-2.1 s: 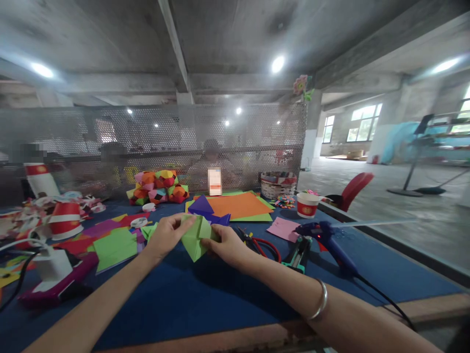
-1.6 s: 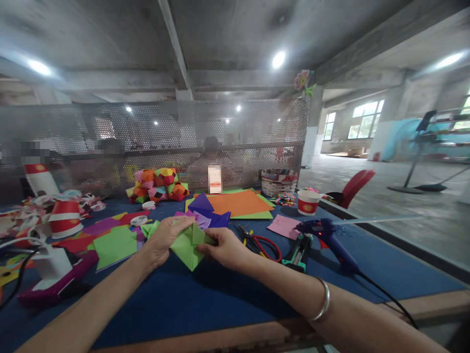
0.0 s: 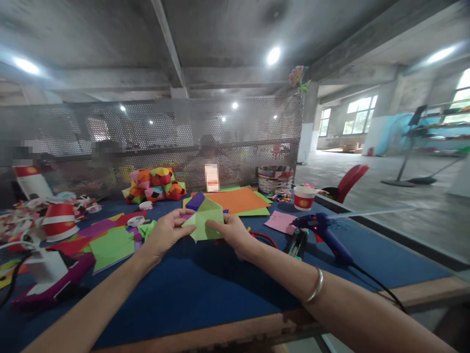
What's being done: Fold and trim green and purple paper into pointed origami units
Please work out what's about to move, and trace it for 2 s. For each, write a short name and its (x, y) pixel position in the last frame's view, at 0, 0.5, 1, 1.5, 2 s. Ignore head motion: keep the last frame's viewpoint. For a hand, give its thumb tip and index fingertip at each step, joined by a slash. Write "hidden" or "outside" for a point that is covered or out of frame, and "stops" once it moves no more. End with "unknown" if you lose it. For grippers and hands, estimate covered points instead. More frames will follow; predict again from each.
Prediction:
green folded paper unit: (205, 221) (206, 219) (206, 224) (204, 235) (205, 237)
right hand: (205, 222)/(203, 226) (205, 224)/(204, 224) (206, 229)/(198, 223) (204, 241)/(194, 240) (203, 244)/(204, 244)

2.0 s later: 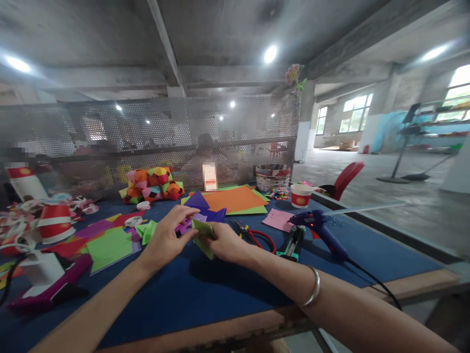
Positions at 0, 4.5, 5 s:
green folded paper unit: (203, 236) (199, 228) (197, 227)
right hand: (201, 243)/(202, 243) (202, 232)/(208, 233) (201, 232)/(206, 233)

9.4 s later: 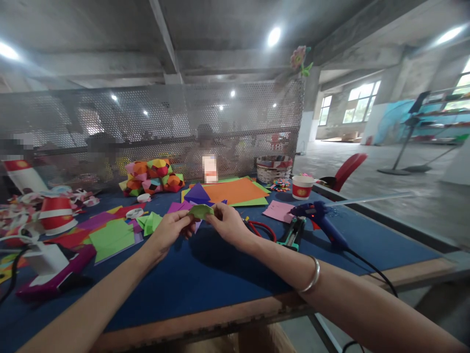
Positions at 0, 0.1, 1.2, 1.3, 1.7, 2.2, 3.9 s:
green folded paper unit: (201, 211) (200, 211) (200, 220) (199, 220) (200, 220) (199, 221) (156, 225)
right hand: (205, 215)/(210, 219) (204, 216)/(210, 219) (201, 222)/(210, 223) (201, 223)/(209, 223) (202, 224)/(209, 224) (201, 229)/(204, 229) (209, 229)/(210, 227)

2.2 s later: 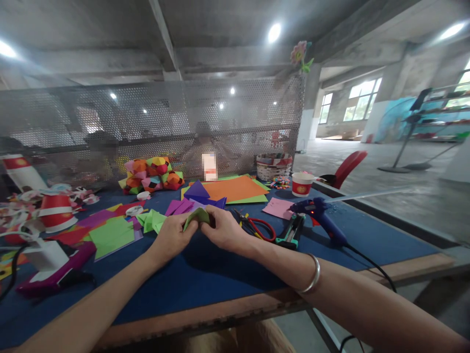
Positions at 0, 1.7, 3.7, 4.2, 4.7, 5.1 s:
green folded paper unit: (198, 216) (155, 220) (160, 225) stops
magenta-purple folded paper: hidden (176, 207) (194, 214) (198, 208) (201, 215) (204, 211)
magenta-purple folded paper: hidden (172, 210) (191, 219) (198, 221) stops
left hand: (202, 225)/(198, 219) (154, 212)/(147, 203) (198, 202)/(195, 196) (198, 208)/(193, 203) (205, 220)/(210, 204) (210, 220)/(207, 202)

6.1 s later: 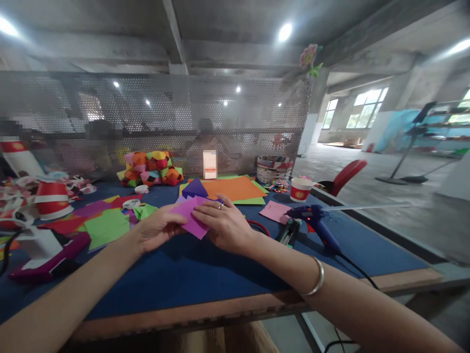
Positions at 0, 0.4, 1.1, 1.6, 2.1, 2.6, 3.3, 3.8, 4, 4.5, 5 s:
magenta-purple folded paper: (192, 216) (208, 272) (204, 250) (204, 257) (208, 265) (210, 261) (209, 260) stops
left hand: (195, 207)/(198, 207) (198, 324)/(215, 262) (192, 249)/(203, 239) (195, 258)/(200, 247) (185, 271)/(196, 279) (192, 278)/(211, 274) (200, 266)/(209, 270) (199, 271)/(208, 271) stops
right hand: (204, 228)/(187, 218) (212, 288)/(197, 280) (199, 244)/(219, 255) (204, 245)/(222, 261) (211, 256)/(223, 261) (214, 250)/(222, 262) (216, 253)/(220, 262) (215, 252)/(220, 261) (215, 252)/(221, 261) (214, 252)/(221, 261) (214, 258)/(215, 257)

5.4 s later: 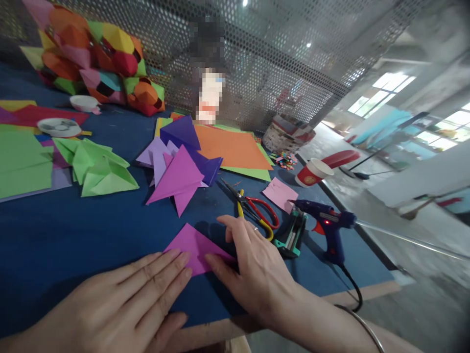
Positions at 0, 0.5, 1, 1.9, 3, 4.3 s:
magenta-purple folded paper: (192, 250) (195, 251) (179, 252) (174, 262) (176, 263) (166, 266)
red and yellow handled scissors: (248, 205) (248, 205) (248, 205) (248, 205) (248, 205) (213, 254)
left hand: (172, 296)/(190, 277) (173, 295)/(189, 272) (181, 320)/(187, 285) (143, 347)/(183, 283) (163, 245)/(186, 263) (162, 249)/(201, 210)
right hand: (210, 247)/(211, 223) (238, 246)/(219, 229) (182, 223)/(167, 217) (169, 228)/(156, 212) (186, 199)/(174, 198) (197, 225)/(196, 232)

